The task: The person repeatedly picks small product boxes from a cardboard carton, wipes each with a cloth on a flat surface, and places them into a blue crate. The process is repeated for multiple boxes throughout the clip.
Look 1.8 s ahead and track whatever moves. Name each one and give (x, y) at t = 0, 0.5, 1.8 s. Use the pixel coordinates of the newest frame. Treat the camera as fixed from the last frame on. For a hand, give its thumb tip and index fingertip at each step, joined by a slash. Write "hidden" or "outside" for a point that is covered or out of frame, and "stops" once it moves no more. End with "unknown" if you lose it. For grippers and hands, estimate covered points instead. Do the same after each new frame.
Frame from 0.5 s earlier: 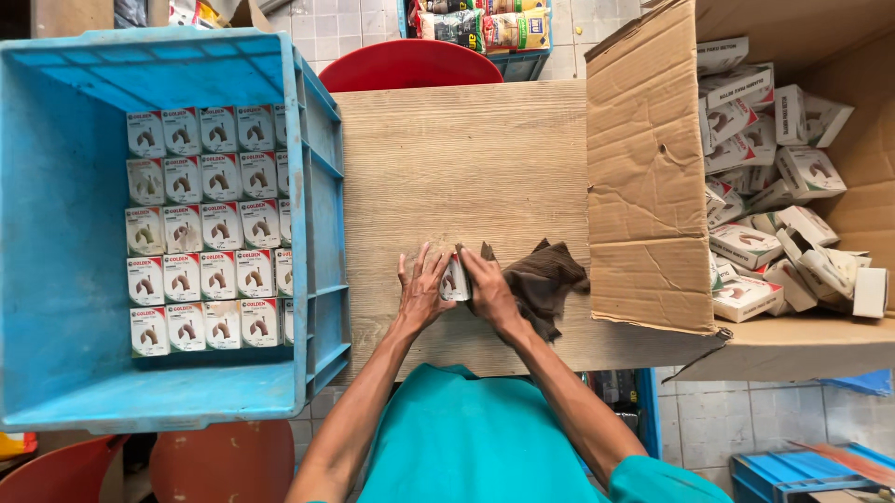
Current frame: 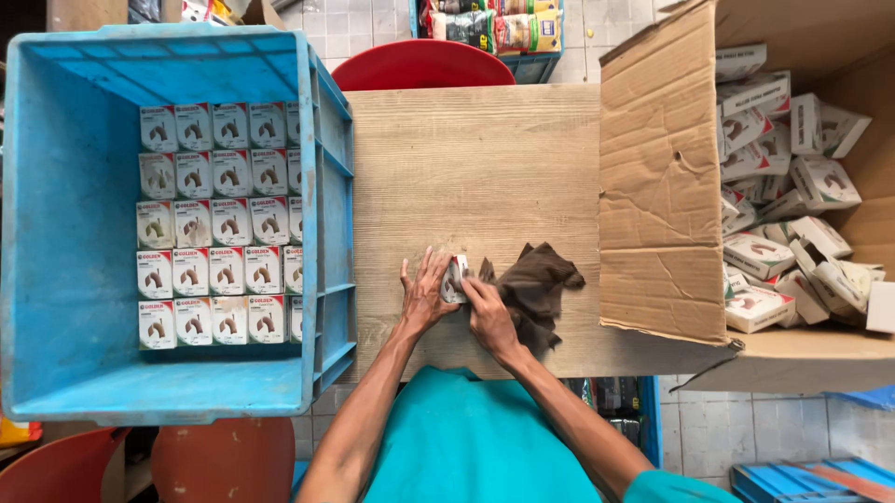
small white product box: (454, 278) (457, 279) (256, 319)
dark brown cloth: (536, 291) (538, 292) (418, 304)
left hand: (456, 306)/(451, 254) (454, 305)/(450, 253) (245, 348)/(240, 286)
right hand: (477, 302)/(460, 282) (471, 324)/(472, 307) (278, 317)/(274, 285)

